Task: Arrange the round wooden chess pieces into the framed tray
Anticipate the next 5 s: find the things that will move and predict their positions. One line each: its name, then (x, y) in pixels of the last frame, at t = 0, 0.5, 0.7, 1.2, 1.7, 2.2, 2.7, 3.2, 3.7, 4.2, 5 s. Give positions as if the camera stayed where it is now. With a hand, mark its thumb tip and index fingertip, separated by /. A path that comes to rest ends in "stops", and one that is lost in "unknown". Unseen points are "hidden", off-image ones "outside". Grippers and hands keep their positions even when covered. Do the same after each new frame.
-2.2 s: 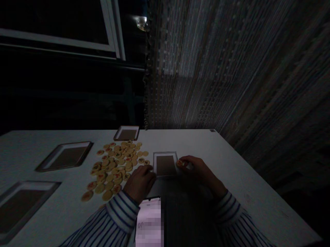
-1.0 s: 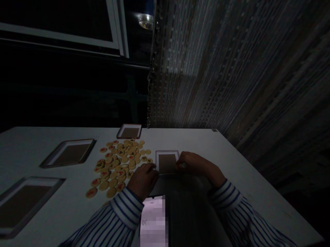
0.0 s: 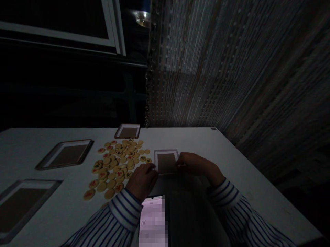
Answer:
left hand: (156, 176)/(157, 175) (156, 175)/(157, 175) (156, 175)/(157, 175) (155, 176)/(156, 174) (155, 176)/(157, 174) (155, 176)/(157, 174) (157, 176)/(158, 172) (155, 176)/(157, 172) (155, 175)/(157, 171) (156, 174)/(158, 171) (133, 156)/(132, 154)
right hand: (181, 170)/(178, 170) (182, 171)/(177, 171) (182, 171)/(178, 172) (181, 171)/(177, 172) (182, 172)/(177, 173) (182, 171)/(176, 172) (182, 171)/(177, 165) (183, 173)/(181, 170) (183, 173)/(182, 170) (184, 173)/(183, 170) (186, 162)/(185, 163)

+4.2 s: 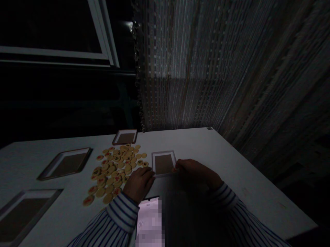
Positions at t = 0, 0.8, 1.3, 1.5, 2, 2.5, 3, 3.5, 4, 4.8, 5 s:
round wooden chess piece with red character: hidden hidden (103, 211) (103, 211) (103, 211) (103, 211) (103, 211) (103, 212) (100, 209) (112, 183) (121, 174)
left hand: (153, 177)/(155, 174) (129, 161)/(128, 158) (103, 163)/(104, 162) (101, 173)/(102, 170) (91, 206)/(95, 198) (101, 213)/(100, 204) (103, 215)/(102, 205) (104, 215)/(103, 206) (101, 213)/(102, 202) (112, 188)/(114, 178) (122, 178)/(123, 170)
right hand: (180, 173)/(179, 171) (181, 163)/(181, 164) (182, 160)/(181, 162) (183, 157)/(181, 158) (161, 162)/(160, 162) (126, 188)/(124, 186) (126, 193)/(124, 193) (126, 193)/(124, 193) (125, 193)/(123, 193) (135, 172)/(133, 171) (139, 166)/(136, 164)

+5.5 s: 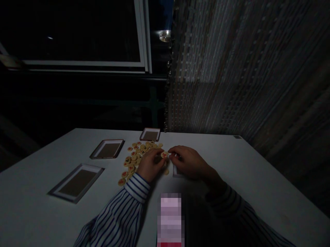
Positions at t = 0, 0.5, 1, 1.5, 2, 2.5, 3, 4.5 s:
round wooden chess piece with red character: (164, 155) (168, 158) (170, 161) (172, 162) (169, 160) (170, 161) stops
left hand: (165, 158)/(165, 153) (170, 162)/(168, 156) (172, 165)/(169, 160) (173, 165)/(170, 160) (172, 161)/(167, 159) (171, 160)/(168, 160) (171, 160)/(170, 160) (172, 161)/(171, 158)
right hand: (171, 156)/(168, 154) (178, 154)/(174, 150) (180, 160)/(175, 157) (177, 161)/(174, 159) (177, 161)/(172, 160) (177, 161)/(172, 160) (174, 162)/(173, 159) (174, 164)/(171, 159)

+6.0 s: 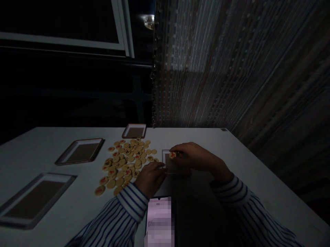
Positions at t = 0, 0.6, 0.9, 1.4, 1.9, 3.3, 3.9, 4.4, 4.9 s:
round wooden chess piece with red character: (173, 155) (177, 157) (178, 159) (179, 165) (179, 166) hidden hidden hidden hidden
right hand: (176, 158)/(169, 153) (179, 158)/(178, 159) (180, 161)/(178, 161) (181, 167)/(180, 168) (181, 169)/(180, 170) (183, 170)/(181, 172) (183, 170)/(181, 171) (187, 166)/(186, 169) (186, 160)/(187, 164)

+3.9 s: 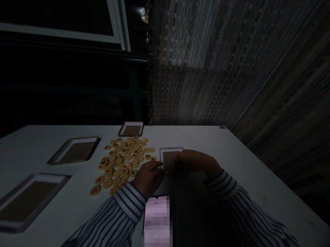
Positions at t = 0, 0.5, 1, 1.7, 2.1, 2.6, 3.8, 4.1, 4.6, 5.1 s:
round wooden chess piece with red character: hidden hidden hidden hidden hidden hidden (123, 168) (121, 163) (119, 160) (124, 160)
left hand: (161, 175)/(165, 173) (161, 174)/(165, 173) (162, 172)/(164, 166) (141, 156)/(141, 154) (122, 151)/(123, 151) (122, 168)/(122, 163) (123, 170)/(126, 163) (120, 165)/(124, 160) (121, 163)/(121, 158) (126, 161)/(124, 155)
right hand: (181, 169)/(179, 170) (185, 165)/(185, 167) (184, 158)/(185, 162) (182, 142)/(182, 144) (183, 139)/(182, 142) (162, 149)/(162, 151) (150, 159)/(150, 160) (151, 157)/(151, 158) (157, 151)/(155, 149) (161, 147)/(158, 143)

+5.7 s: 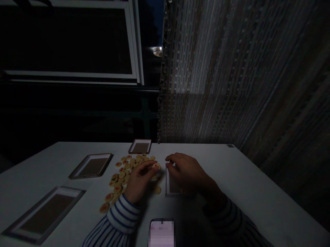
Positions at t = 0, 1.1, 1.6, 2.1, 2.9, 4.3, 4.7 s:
round wooden chess piece with red character: (156, 167) (164, 176) (166, 177) (170, 177) (176, 179) hidden hidden
left hand: (158, 167)/(157, 163) (163, 174)/(164, 171) (165, 176)/(165, 175) (166, 178)/(166, 176) (168, 195)/(170, 187) stops
right hand: (169, 165)/(165, 161) (166, 176)/(165, 172) (165, 181)/(166, 174) (171, 179)/(172, 177) (177, 179)/(178, 178) (176, 188)/(176, 185) (177, 189)/(177, 186)

